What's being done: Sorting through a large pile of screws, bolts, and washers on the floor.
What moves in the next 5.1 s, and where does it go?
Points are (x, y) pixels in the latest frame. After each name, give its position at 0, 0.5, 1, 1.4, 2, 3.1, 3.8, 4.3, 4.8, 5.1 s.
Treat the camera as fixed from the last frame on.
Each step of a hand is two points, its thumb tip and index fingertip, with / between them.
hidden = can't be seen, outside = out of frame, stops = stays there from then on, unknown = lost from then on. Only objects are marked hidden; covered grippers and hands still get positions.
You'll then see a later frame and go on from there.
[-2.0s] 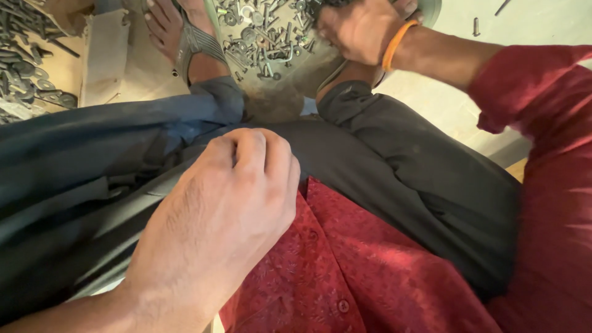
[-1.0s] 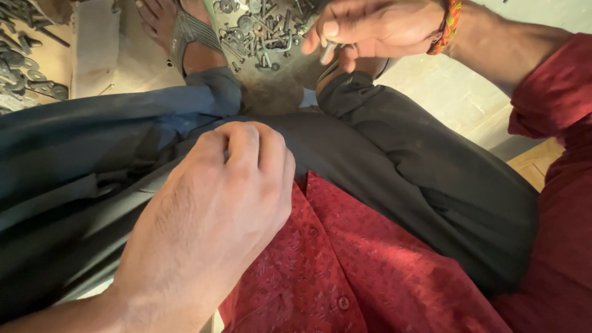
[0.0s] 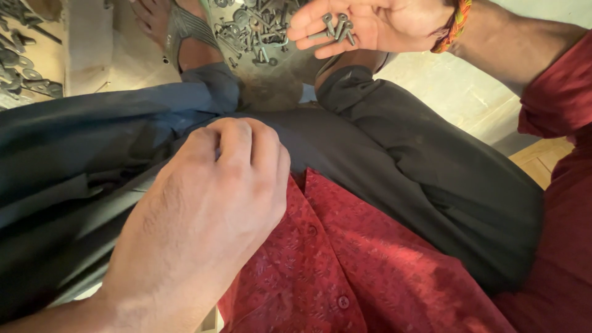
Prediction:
handful of short metal bolts: (338, 29) (337, 33) (330, 30) (329, 30) (324, 25) hidden hidden hidden hidden hidden
right hand: outside/(295, 27) (332, 16)/(296, 30) (334, 57)/(292, 35) (321, 57)/(289, 35) (312, 54)/(301, 36) (325, 53)/(311, 43) (335, 58)/(332, 64) (352, 19)/(343, 2) unknown

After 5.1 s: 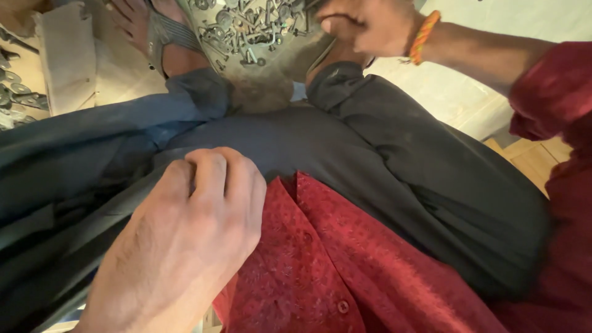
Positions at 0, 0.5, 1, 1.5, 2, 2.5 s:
right hand: (333, 22)/(320, 14) (348, 10)/(331, 4) (360, 12)/outside outside (356, 4)/outside (373, 15)/(369, 3)

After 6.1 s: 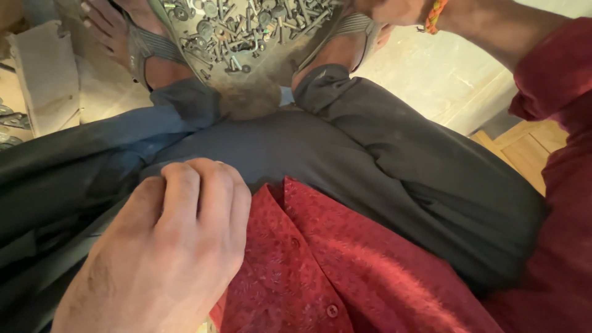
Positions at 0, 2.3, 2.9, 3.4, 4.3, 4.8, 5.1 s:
left hand: (199, 216)/(190, 170) (196, 217)/(187, 172) (201, 222)/(184, 173) (195, 226)/(181, 177) (192, 217)/(180, 178) (195, 218)/(187, 177) (196, 213)/(186, 174)

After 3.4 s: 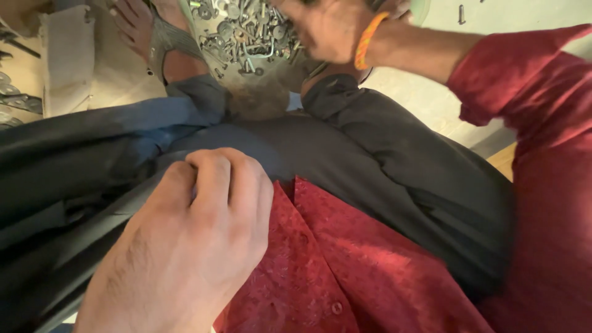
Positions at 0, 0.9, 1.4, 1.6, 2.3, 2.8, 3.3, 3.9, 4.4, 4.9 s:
left hand: (217, 215)/(209, 167) (216, 207)/(208, 168) (219, 208)/(216, 167) (220, 203)/(215, 164) (226, 205)/(219, 169) (244, 169)/(248, 145) (240, 170)/(240, 148) (214, 184)/(221, 155) (197, 186)/(211, 155) (193, 180)/(208, 144)
right hand: (305, 32)/(285, 3) (318, 30)/outside (309, 40)/outside (316, 30)/outside (299, 8)/outside outside outside outside outside outside

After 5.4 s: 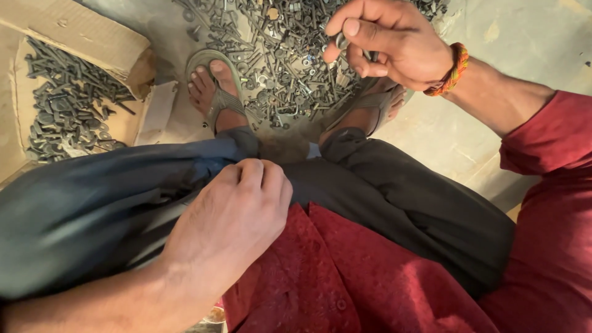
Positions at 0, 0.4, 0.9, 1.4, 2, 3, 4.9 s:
handful of short metal bolts: (372, 56) (371, 55) hidden hidden (354, 42) (347, 47) hidden
handful of dark bolts: hidden hidden hidden hidden (239, 59) (241, 82) hidden
round metal washer: (341, 41) (333, 39) hidden hidden (336, 22) (306, 29) hidden
left hand: (249, 209)/(263, 179) (249, 212)/(262, 183) (244, 209)/(254, 183) (234, 184)/(251, 158) (266, 68)/(269, 53) (242, 31)/(272, 51) (310, 80)/(299, 95)
right hand: (356, 24)/(335, 32) (357, 25)/(328, 30) (354, 23)/(351, 36) (363, 14)/(364, 37) (359, 12)/(344, 30) outside/(318, 22) unknown

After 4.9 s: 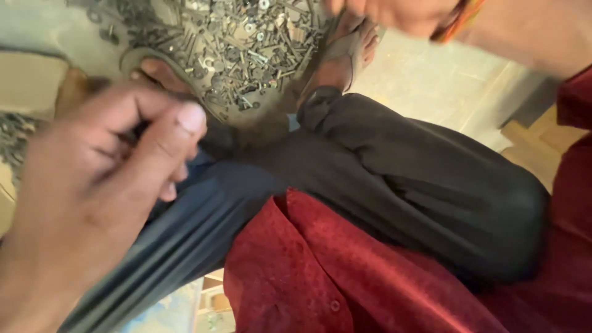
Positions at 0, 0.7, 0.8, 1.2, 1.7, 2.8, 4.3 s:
round metal washer: hidden hidden (265, 73) (257, 68) (257, 77) (252, 92) (266, 15)
left hand: (183, 118)/(190, 130) (251, 52)/(257, 68) (250, 63)/(258, 70) (247, 65)/(251, 63) (246, 75)/(253, 76) (239, 82)/(243, 92) (236, 72)/(226, 79)

